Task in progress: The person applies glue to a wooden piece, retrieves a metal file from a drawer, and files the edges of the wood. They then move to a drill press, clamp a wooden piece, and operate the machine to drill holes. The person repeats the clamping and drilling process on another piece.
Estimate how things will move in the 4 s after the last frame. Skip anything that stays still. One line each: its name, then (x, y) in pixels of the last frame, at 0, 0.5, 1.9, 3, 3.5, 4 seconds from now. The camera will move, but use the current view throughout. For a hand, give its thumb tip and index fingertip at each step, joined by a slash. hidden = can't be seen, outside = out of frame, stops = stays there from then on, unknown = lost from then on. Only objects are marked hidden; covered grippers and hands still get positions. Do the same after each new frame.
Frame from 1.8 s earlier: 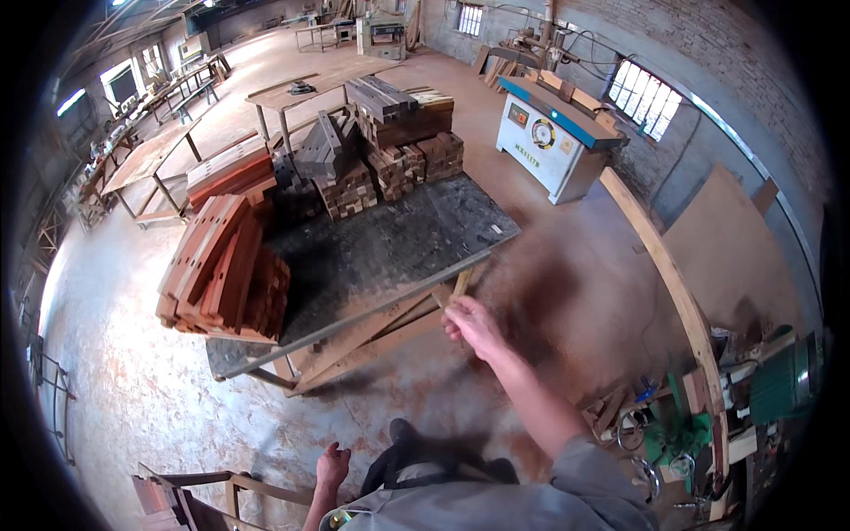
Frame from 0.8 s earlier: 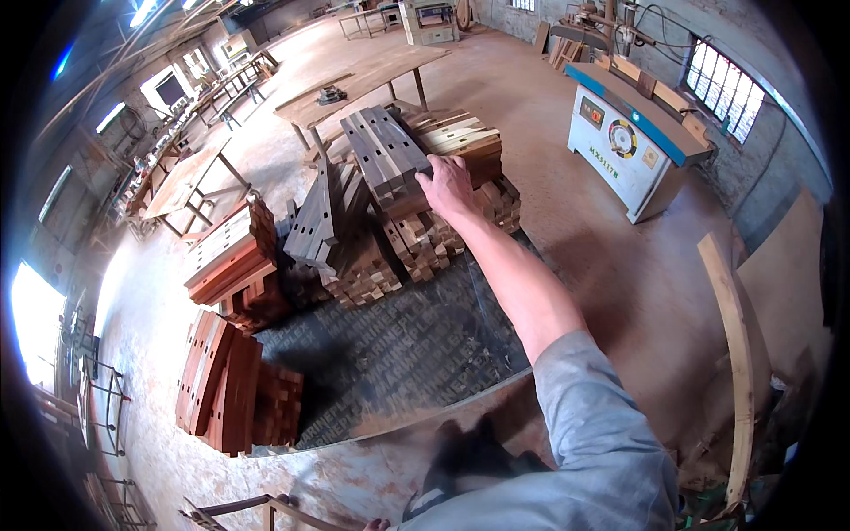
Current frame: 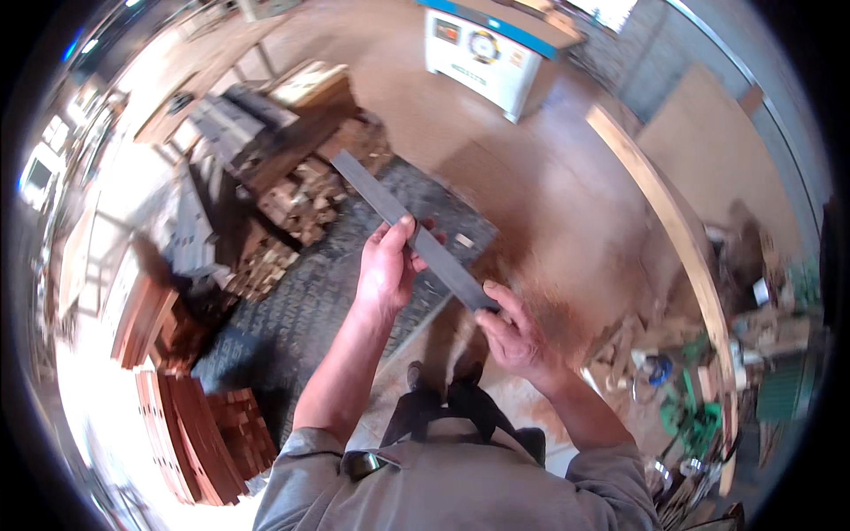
dark wooden slat: (414, 234) (573, 353) (710, 335) (712, 355) stops
metal clamp lever: hidden (653, 454) (653, 454) (654, 462) (656, 462) (674, 433)
left hand: (402, 218)/(417, 219) (507, 278)/(516, 277) (694, 286)/(691, 290) (698, 315)/(694, 316) (699, 319)/(694, 320) (700, 322)/(692, 322)
right hand: (484, 328)/(482, 309) (584, 392)/(584, 378) (687, 465)/(684, 461) (697, 463)/(692, 459) (694, 462)/(693, 457) (704, 397)/(699, 403)

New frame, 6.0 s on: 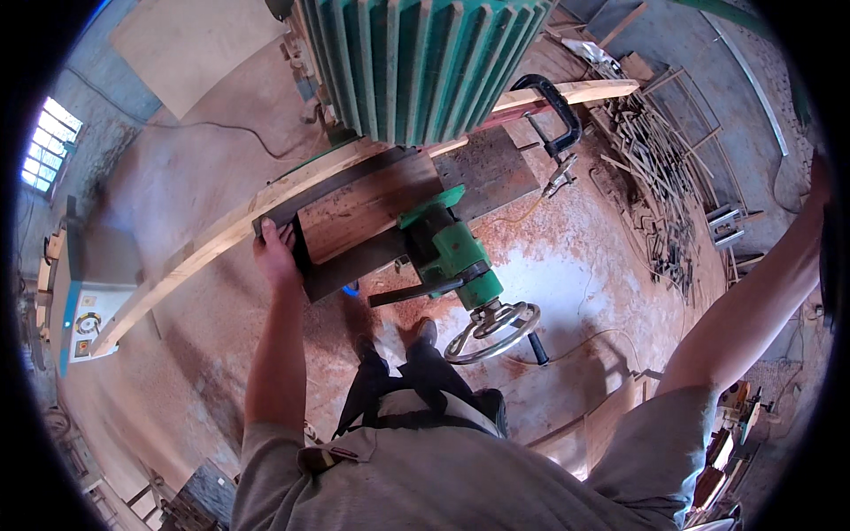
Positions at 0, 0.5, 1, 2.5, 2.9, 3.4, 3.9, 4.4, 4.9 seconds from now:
dark wooden slat: (335, 182) (334, 182) (330, 183) (322, 184) (335, 180) (335, 181) (334, 186) (284, 197) (260, 338)
metal clamp lever: (409, 292) (409, 292) (409, 292) (409, 292) (409, 292) (409, 292) (507, 251) (512, 239) (512, 239)
long green feed lever: hidden hidden (773, 127) (661, 185) (712, 160) hidden hidden hidden hidden
left hand: (264, 221)/(272, 223) (262, 220)/(271, 223) (258, 221)/(265, 226) (260, 220)/(266, 224) (261, 217)/(273, 216) (268, 218)/(278, 218) (276, 219)/(284, 218) (214, 242)/(223, 235) (250, 350)/(226, 315)

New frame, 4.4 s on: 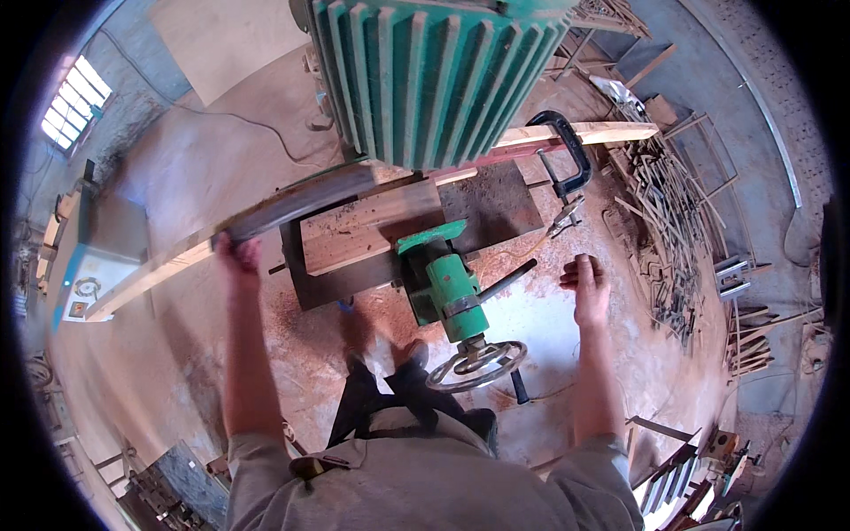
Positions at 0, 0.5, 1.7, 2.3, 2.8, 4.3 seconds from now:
dark wooden slat: (295, 203) (247, 335) (367, 347) (359, 372) (346, 377) (290, 367)
metal air blow gun: (566, 216) (566, 216) (550, 208) (601, 196) (583, 183) (591, 170)
left hand: (222, 235)/(232, 230) (235, 344)/(218, 308) (282, 432)/(283, 410) (279, 453)/(285, 438) (274, 457)/(283, 446) (237, 458)/(246, 449)
right hand: (582, 256)/(572, 260) (293, 374)/(298, 318) (563, 213)/(555, 204) (600, 189)/(591, 193) (577, 182)/(575, 197) (585, 185)/(583, 182)

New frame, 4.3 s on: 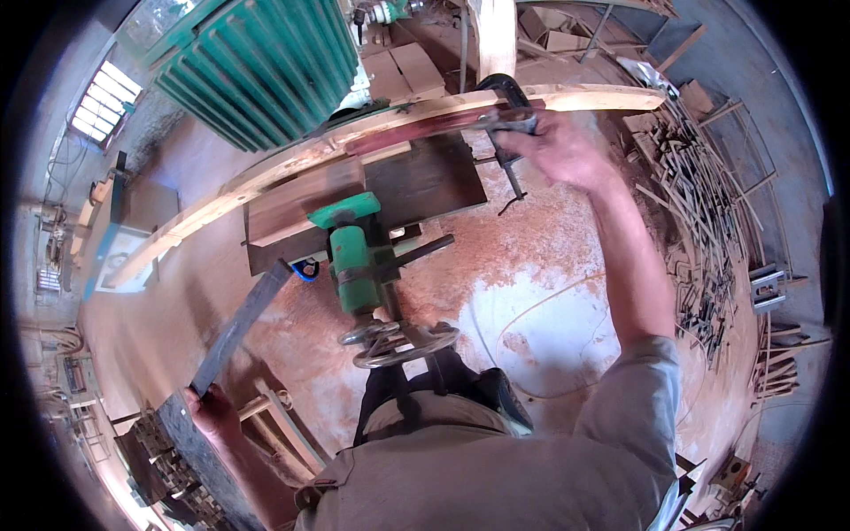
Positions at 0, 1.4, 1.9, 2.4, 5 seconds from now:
dark wooden slat: (240, 327) (264, 191) (295, 185) (310, 180) (305, 177)
metal air blow gun: (511, 126) (512, 187) stops
left hand: (185, 393)/(194, 388) (193, 219)/(200, 218) (225, 207)/(229, 204) (243, 202)/(252, 202) (308, 359)/(314, 361)
right hand: (499, 144)/(506, 142) (571, 225)/(571, 212) (499, 278)/(503, 266) (481, 255)/(494, 242) unknown

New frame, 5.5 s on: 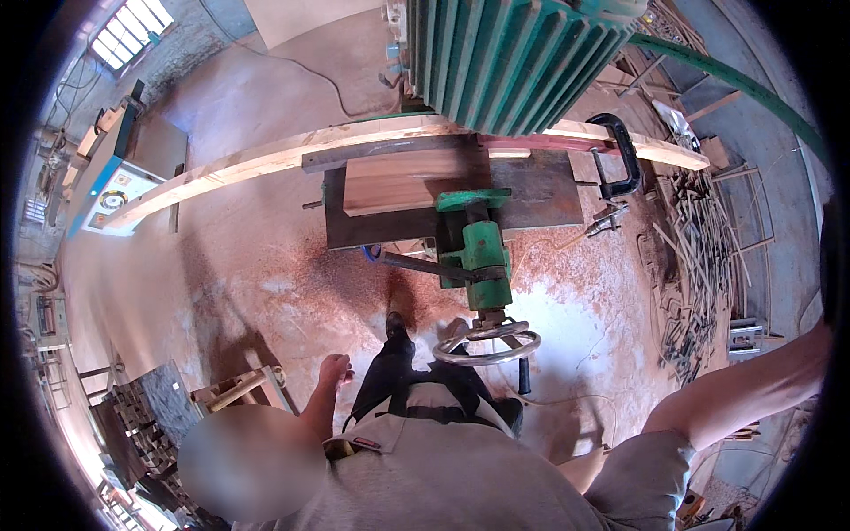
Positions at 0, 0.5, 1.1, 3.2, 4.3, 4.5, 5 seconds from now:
dark wooden slat: (388, 147) (388, 147) (388, 147) (396, 158) (305, 168) (415, 207) (575, 413)
metal clamp lever: (422, 265) (422, 265) (422, 265) (537, 271) (538, 260) hidden hidden
long green feed lever: hidden (803, 184) (755, 228) hidden hidden hidden hidden
left hand: (346, 356)/(349, 358) (344, 349)/(347, 351) (341, 347)/(344, 350) (320, 165)/(330, 168) (189, 219)/(198, 190) (250, 239)/(274, 206) (562, 420)/(578, 400)

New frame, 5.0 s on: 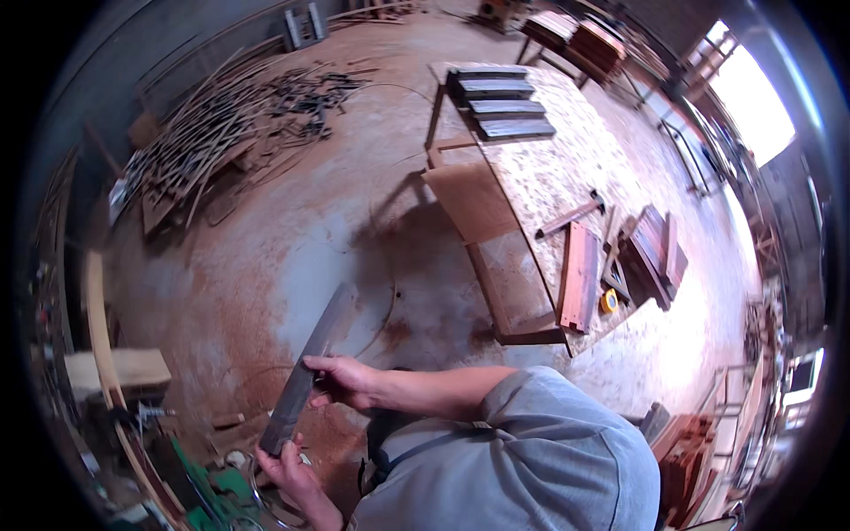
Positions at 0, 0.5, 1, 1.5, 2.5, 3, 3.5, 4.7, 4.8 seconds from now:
dark wooden slat: (309, 368) (373, 285) (494, 145) (515, 138) hidden hidden hidden hidden hidden
left hand: (288, 443)/(266, 429) (333, 371)/(323, 359) (307, 345)/(305, 344) (338, 395)/(334, 401) (474, 445)/(474, 444) (514, 454)/(512, 449) outside outside outside
right hand: (304, 357)/(300, 369) (365, 293)/(366, 292) (490, 146)/(488, 153) (509, 121)/(508, 130) (427, 208)/(425, 212) (355, 363)/(362, 359) (337, 433)/(341, 429) outside/(390, 519) (383, 525)/(388, 514)

